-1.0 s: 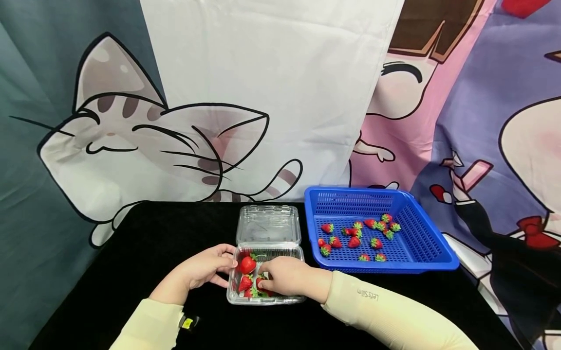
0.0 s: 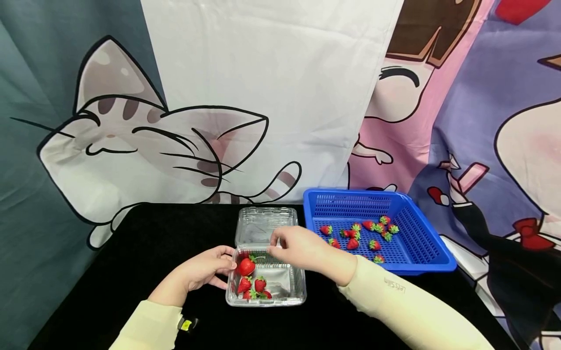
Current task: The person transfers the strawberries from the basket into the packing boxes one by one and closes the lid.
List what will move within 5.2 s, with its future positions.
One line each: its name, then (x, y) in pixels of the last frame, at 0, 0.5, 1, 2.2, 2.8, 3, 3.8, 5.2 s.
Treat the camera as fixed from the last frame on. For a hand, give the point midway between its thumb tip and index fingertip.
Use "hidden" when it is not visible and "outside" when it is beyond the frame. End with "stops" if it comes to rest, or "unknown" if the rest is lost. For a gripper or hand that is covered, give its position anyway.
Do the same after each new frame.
red strawberry with green leaves: (326, 229) (326, 229) (326, 229) (324, 230) (323, 217) (324, 213) (304, 226) (257, 272)
right hand: (269, 253) (303, 211) (324, 216) (327, 234) (324, 220) (326, 217) (303, 230) (260, 275)

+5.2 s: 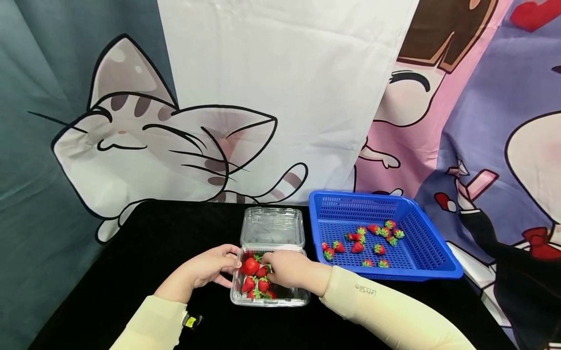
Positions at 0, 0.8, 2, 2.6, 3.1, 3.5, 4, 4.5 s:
small red strawberry: (325, 246) (325, 246) (325, 246) (325, 246) (326, 246) (326, 246) (327, 239) (325, 224)
right hand: (265, 274) (262, 269) (321, 222) (328, 245) (326, 246) (327, 247) (329, 243) (322, 229)

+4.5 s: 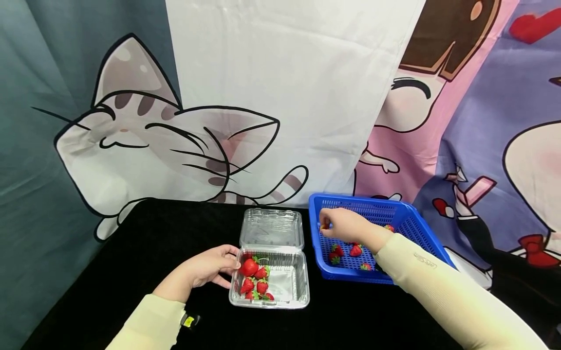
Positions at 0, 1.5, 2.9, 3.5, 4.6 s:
small red strawberry: (325, 227) hidden (273, 270) stops
right hand: (321, 232) (269, 269) (279, 238) (321, 212) (347, 240)

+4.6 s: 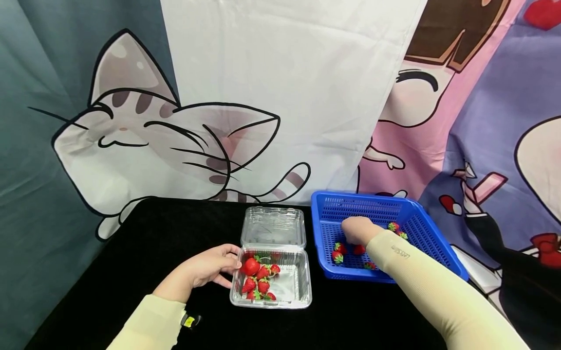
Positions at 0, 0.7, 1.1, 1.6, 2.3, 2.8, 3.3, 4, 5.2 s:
red strawberry with green leaves: (351, 240) (346, 233) (340, 218) (308, 240) (275, 283) (274, 289) stops
right hand: (350, 239) (347, 233) (339, 224) (303, 249) (278, 284) (276, 281) (275, 273) (312, 219) (371, 228)

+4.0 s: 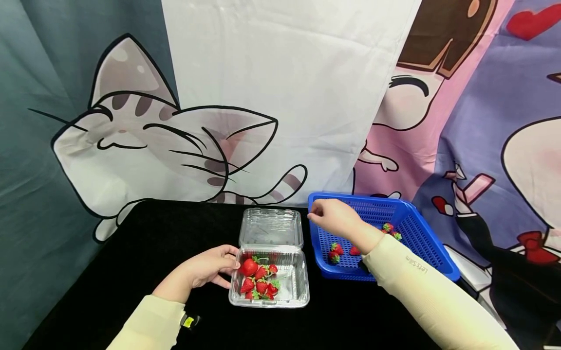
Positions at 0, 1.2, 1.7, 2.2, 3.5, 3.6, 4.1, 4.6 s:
red strawberry with green leaves: (371, 230) (371, 230) hidden hidden (366, 238) (366, 237) (363, 215) (338, 214)
right hand: (310, 219) (367, 228) unknown

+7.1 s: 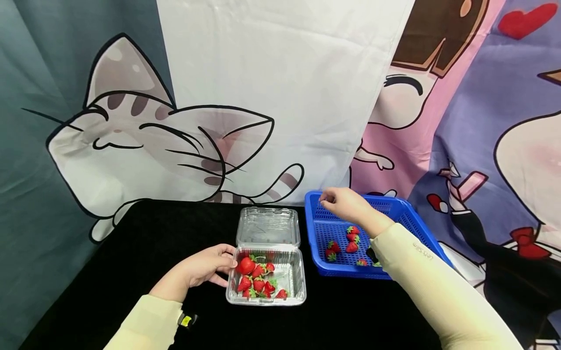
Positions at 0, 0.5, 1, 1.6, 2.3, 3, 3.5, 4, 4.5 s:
red strawberry with green leaves: (352, 230) (352, 230) (352, 229) (354, 230) (352, 229) (341, 210) (333, 206) (292, 255) (278, 281)
right hand: (320, 205) (344, 212) (351, 230) (354, 231) (350, 230) (339, 215) (327, 211) (291, 260) (285, 286)

